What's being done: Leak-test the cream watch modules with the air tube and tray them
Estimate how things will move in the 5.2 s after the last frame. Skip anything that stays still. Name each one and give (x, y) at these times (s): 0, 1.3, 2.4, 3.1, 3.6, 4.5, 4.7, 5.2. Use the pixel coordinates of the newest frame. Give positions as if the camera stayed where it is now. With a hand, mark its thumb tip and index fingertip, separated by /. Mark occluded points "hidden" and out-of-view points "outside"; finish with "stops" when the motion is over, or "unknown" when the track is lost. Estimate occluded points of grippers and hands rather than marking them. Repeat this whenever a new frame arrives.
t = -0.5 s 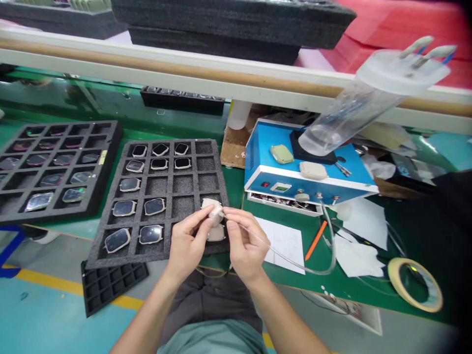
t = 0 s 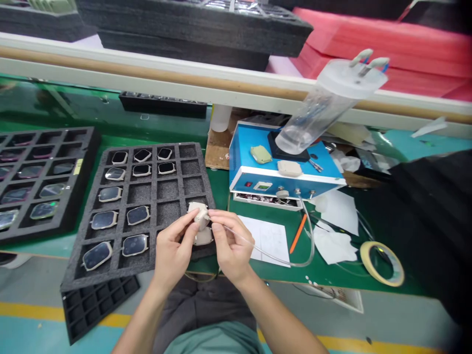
cream watch module: (201, 216) (202, 216) (194, 187) stops
cream watch module: (165, 167) (165, 167) (177, 174) (195, 217) stops
clear air tube: (289, 264) (290, 263) (299, 275) (289, 270) stops
left hand: (201, 222)/(200, 210) (202, 222)/(201, 211) (177, 178)/(183, 175) (199, 221)/(194, 211) (204, 225)/(199, 213) stops
right hand: (215, 225)/(209, 221) (216, 223)/(208, 221) (226, 228)/(221, 224) (221, 230)/(217, 224) (222, 228)/(218, 222) (221, 229)/(217, 224) stops

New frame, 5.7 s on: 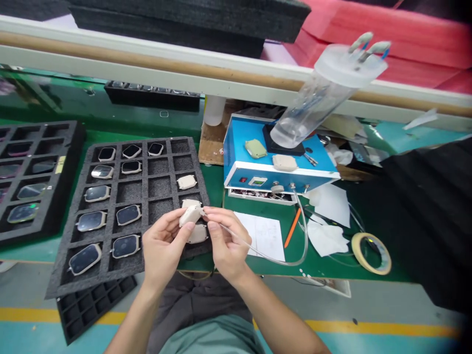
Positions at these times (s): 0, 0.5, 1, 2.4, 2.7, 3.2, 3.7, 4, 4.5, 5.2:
cream watch module: (190, 215) (190, 215) (190, 216) (183, 186) (184, 168) stops
cream watch module: (156, 148) (156, 148) (156, 148) (156, 148) (156, 148) (168, 157) (194, 218) stops
clear air tube: (282, 263) (283, 262) (283, 263) (287, 273) (289, 275) (298, 267) (285, 270) (280, 267) (278, 266) (279, 263)
left hand: (196, 223)/(188, 211) (196, 222)/(187, 211) (197, 223)/(187, 211) (185, 187)/(186, 178) (187, 159)/(184, 159) (174, 160)/(175, 155) (199, 223)/(191, 214) stops
right hand: (211, 222)/(206, 220) (212, 222)/(205, 219) (211, 222)/(204, 220) (214, 230)/(210, 225) (214, 231)/(209, 227) (220, 226)/(216, 221) (212, 229)/(208, 223) (212, 228)/(208, 222) (213, 227)/(207, 223) (211, 224)/(205, 221)

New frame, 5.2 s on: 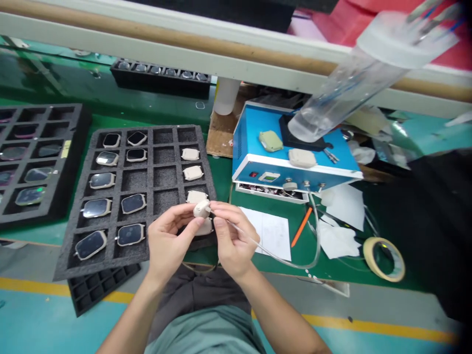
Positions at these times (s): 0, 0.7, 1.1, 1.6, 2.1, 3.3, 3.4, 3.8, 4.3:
cream watch module: (201, 208) (202, 209) (201, 210) (201, 209) (201, 209) (186, 141) stops
cream watch module: (130, 234) (130, 234) (130, 234) (130, 234) (130, 234) (130, 234) (130, 234) (134, 240) (191, 209)
clear air tube: (291, 265) (296, 265) (298, 266) (298, 266) (298, 266) (299, 280) (307, 279) (306, 273) (300, 283)
left hand: (205, 218)/(198, 207) (205, 218)/(198, 207) (205, 218)/(197, 207) (205, 217)/(197, 206) (206, 219)/(196, 206) (183, 134)/(191, 130) (171, 147)/(178, 132) (136, 254)/(145, 239) (184, 214)/(191, 206)
right hand: (218, 218)/(212, 215) (217, 219)/(212, 215) (217, 219)/(211, 216) (218, 218)/(210, 214) (217, 218)/(211, 216) (218, 225)/(213, 222) (221, 227)/(217, 224) stops

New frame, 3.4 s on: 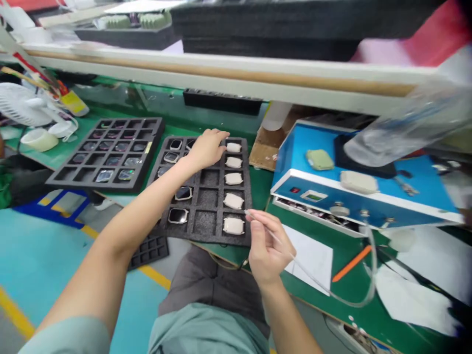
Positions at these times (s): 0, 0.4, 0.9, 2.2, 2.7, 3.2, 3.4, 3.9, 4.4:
cream watch module: (178, 215) (180, 219) (228, 205) (236, 210) (234, 208) stops
clear air tube: (336, 297) (335, 288) (326, 296) (312, 278) (315, 274) (321, 274) stops
left hand: (220, 152)/(227, 141) (180, 229)/(187, 221) (222, 207)/(229, 203) (232, 215)/(240, 207) stops
right hand: (253, 226)/(249, 222) (251, 229)/(251, 223) (251, 227)/(247, 222) (247, 222)/(245, 216) (247, 218)/(243, 214) stops

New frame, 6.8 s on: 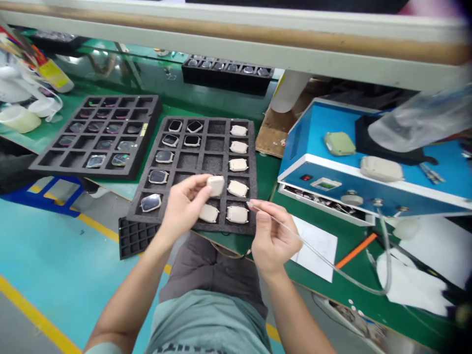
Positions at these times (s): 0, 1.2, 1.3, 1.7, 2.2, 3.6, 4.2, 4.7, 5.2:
cream watch module: (215, 185) (237, 193) (238, 192) (237, 193) (237, 193) (235, 189) (229, 193) (239, 207) (243, 202)
clear air tube: (350, 279) (334, 272) (334, 272) (333, 271) (332, 270) (321, 250) (321, 243) (325, 247) (329, 245)
left hand: (212, 185)/(213, 179) (242, 202)/(231, 193) (242, 202)/(230, 193) (241, 201)/(231, 193) (240, 202)/(231, 193) (242, 193)/(226, 179) (242, 195)/(231, 180) (254, 211)/(239, 196) (254, 206)/(236, 194)
right hand: (258, 213)/(256, 208) (259, 210)/(257, 204) (259, 210)/(257, 204) (259, 210)/(257, 204) (260, 210)/(257, 203) (256, 192)/(250, 190) (249, 189)/(248, 184) (249, 207)/(242, 206) outside/(466, 207)

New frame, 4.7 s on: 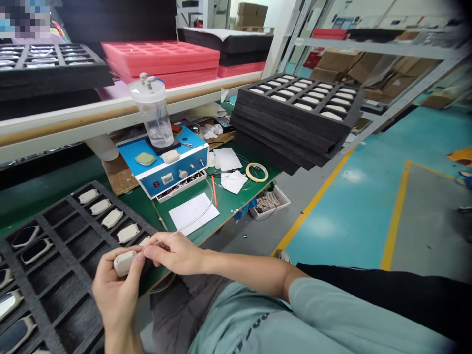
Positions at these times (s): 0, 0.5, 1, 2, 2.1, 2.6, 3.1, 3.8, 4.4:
cream watch module: (125, 263) (127, 260) (131, 261) (138, 262) (137, 261) (140, 256) (119, 274) (133, 244) (135, 241)
clear air tube: (198, 218) (204, 213) (204, 219) (199, 223) (198, 222) (199, 218) (173, 220) (200, 227) (189, 225)
thin black cable: hidden hidden hidden (257, 69) (261, 52) outside hidden hidden hidden
left hand: (146, 249)/(131, 252) (145, 245)/(130, 253) (146, 248)/(133, 253) (146, 254)/(142, 252) (146, 254)/(142, 253) (147, 251)/(142, 250) (132, 259)/(125, 262) (136, 243)/(129, 238) (141, 241)/(135, 236)
right hand: (140, 251)/(140, 255) (219, 154)/(215, 156) (217, 138)/(216, 137) (309, 75)/(303, 76) (304, 74)/(300, 73) (352, 55)/(350, 79) (197, 232)/(193, 221) (148, 236)/(140, 234) (149, 237)/(138, 237)

